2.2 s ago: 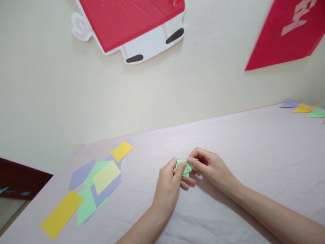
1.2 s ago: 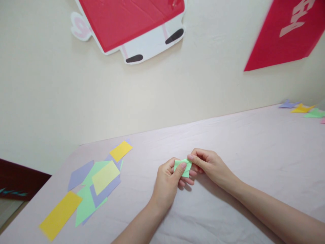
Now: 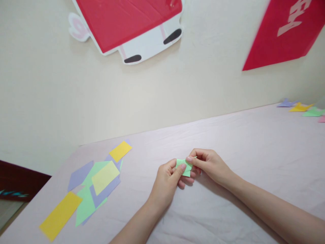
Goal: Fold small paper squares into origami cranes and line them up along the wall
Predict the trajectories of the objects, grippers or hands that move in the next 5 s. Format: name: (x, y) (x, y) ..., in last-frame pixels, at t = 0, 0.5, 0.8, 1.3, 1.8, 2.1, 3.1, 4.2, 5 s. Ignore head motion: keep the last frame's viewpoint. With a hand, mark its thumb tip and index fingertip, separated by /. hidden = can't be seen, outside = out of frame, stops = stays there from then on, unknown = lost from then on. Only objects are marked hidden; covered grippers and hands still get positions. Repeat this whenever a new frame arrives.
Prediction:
folded green origami paper: (184, 167) (187, 170) (186, 166) (182, 167) (176, 162) (177, 174) stops
left hand: (188, 163)/(189, 170) (189, 164)/(192, 174) (184, 162)/(188, 169) (192, 167)/(188, 171) (174, 167)/(176, 168) (177, 176)/(181, 172) (174, 178)/(180, 182) (175, 172)/(179, 175) (172, 166)/(179, 171)
right hand: (186, 158)/(192, 166) (185, 160)/(190, 168) (192, 149)/(195, 159) (187, 160)/(191, 166) (190, 154)/(186, 151) (189, 167)/(186, 168) (185, 173)/(181, 177) (182, 167)/(182, 171) (178, 171)/(179, 170)

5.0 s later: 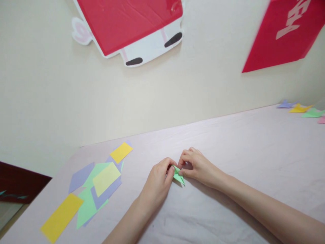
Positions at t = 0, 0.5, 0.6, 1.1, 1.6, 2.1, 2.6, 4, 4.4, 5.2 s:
folded green origami paper: (178, 176) (177, 176) (178, 176) (178, 175) (176, 160) (177, 161) (180, 164) stops
left hand: (173, 167)/(180, 172) (175, 168)/(178, 171) (175, 167)/(178, 171) (175, 164)/(177, 171) (185, 163)/(186, 159) (186, 163)/(186, 164) (188, 166)/(189, 167) (184, 162)/(185, 169) (183, 161)/(185, 169) (185, 163)/(186, 170)
right hand: (179, 171)/(180, 171) (177, 171)/(179, 170) (179, 170)/(179, 171) (179, 169)/(180, 170) (180, 158)/(184, 162) (180, 159)/(184, 168) (180, 165)/(175, 160) (184, 155)/(188, 165) (184, 151)/(190, 163) (184, 151)/(190, 160)

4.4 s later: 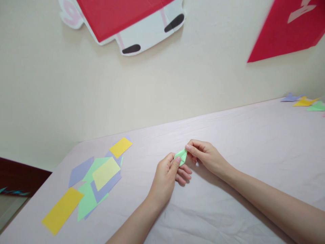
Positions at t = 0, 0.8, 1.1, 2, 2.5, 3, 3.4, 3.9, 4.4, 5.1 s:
folded green origami paper: (181, 157) (182, 158) (181, 158) (182, 157) (180, 158) (181, 154) (178, 156) (177, 156) (175, 155) (173, 154)
left hand: (183, 155)/(185, 163) (186, 156)/(186, 164) (184, 155)/(185, 164) (189, 165)/(189, 160) (190, 161)/(189, 164) (184, 155)/(182, 158) (180, 152)/(182, 159) (186, 157)/(185, 160) (184, 155)/(182, 155) (182, 155)/(180, 153)
right hand: (185, 145)/(190, 157) (185, 145)/(190, 154) (180, 154)/(186, 158) (182, 146)/(188, 157) (182, 147)/(189, 157) (184, 153)/(179, 152) (182, 157)/(180, 159) (183, 152)/(180, 153) (184, 152)/(183, 154) (184, 151)/(179, 152)

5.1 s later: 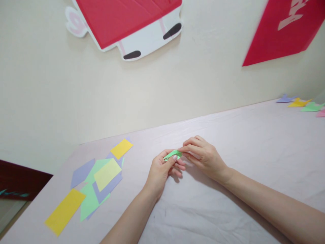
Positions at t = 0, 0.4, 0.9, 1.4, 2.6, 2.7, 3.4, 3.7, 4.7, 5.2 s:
folded green origami paper: (173, 155) (175, 154) (173, 155) (174, 156) (178, 158) (179, 158) (180, 161) (181, 160) (177, 154) (179, 158)
left hand: (181, 155)/(179, 154) (181, 156)/(179, 155) (181, 154)/(179, 153) (182, 156)/(177, 150) (176, 160)/(178, 159) (177, 160)/(179, 158) (179, 159)/(178, 164) (177, 158)/(177, 164) (178, 157)/(179, 159) (181, 157)/(181, 160)
right hand: (183, 152)/(179, 152) (184, 152)/(179, 151) (184, 152)/(179, 153) (183, 154)/(182, 157) (181, 155)/(182, 159) (181, 155)/(182, 159) (180, 155)/(181, 159) (183, 150)/(184, 157) (179, 154)/(182, 157) (179, 154)/(181, 157)

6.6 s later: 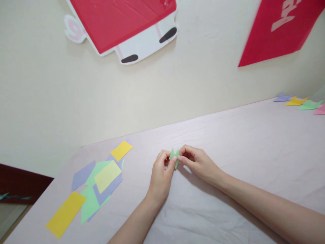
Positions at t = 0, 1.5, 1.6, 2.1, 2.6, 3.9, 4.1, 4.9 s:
folded green origami paper: (175, 157) (178, 158) (178, 158) (181, 155) (181, 155) (182, 151) (183, 153) (187, 153)
left hand: (177, 156)/(178, 162) (175, 156)/(175, 158) (175, 156)/(175, 158) (176, 155)/(176, 159) (177, 157)/(178, 164) (183, 160)/(183, 168) (184, 161)/(183, 170) (183, 154)/(184, 159)
right hand: (177, 157)/(180, 161) (177, 159)/(181, 163) (177, 158)/(182, 163) (178, 155)/(184, 161) (178, 155)/(185, 160) (180, 150)/(187, 154) (181, 150)/(186, 155) (183, 147)/(183, 148)

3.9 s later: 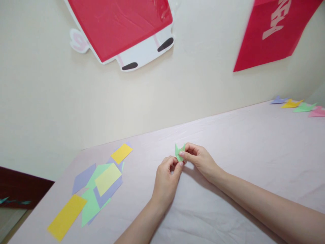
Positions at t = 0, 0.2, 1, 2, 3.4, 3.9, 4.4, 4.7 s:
left hand: (181, 162)/(181, 171) (182, 163)/(182, 172) (181, 157)/(183, 161) (177, 155)/(178, 157) (177, 154)/(178, 159) (179, 153)/(179, 158) (179, 151)/(178, 157) (179, 155)/(180, 157)
right hand: (178, 153)/(185, 157) (179, 152)/(184, 157) (181, 150)/(181, 150) (180, 153)/(181, 155) (181, 154)/(177, 158) (181, 154)/(177, 156) (181, 152)/(180, 155) (181, 152)/(181, 155)

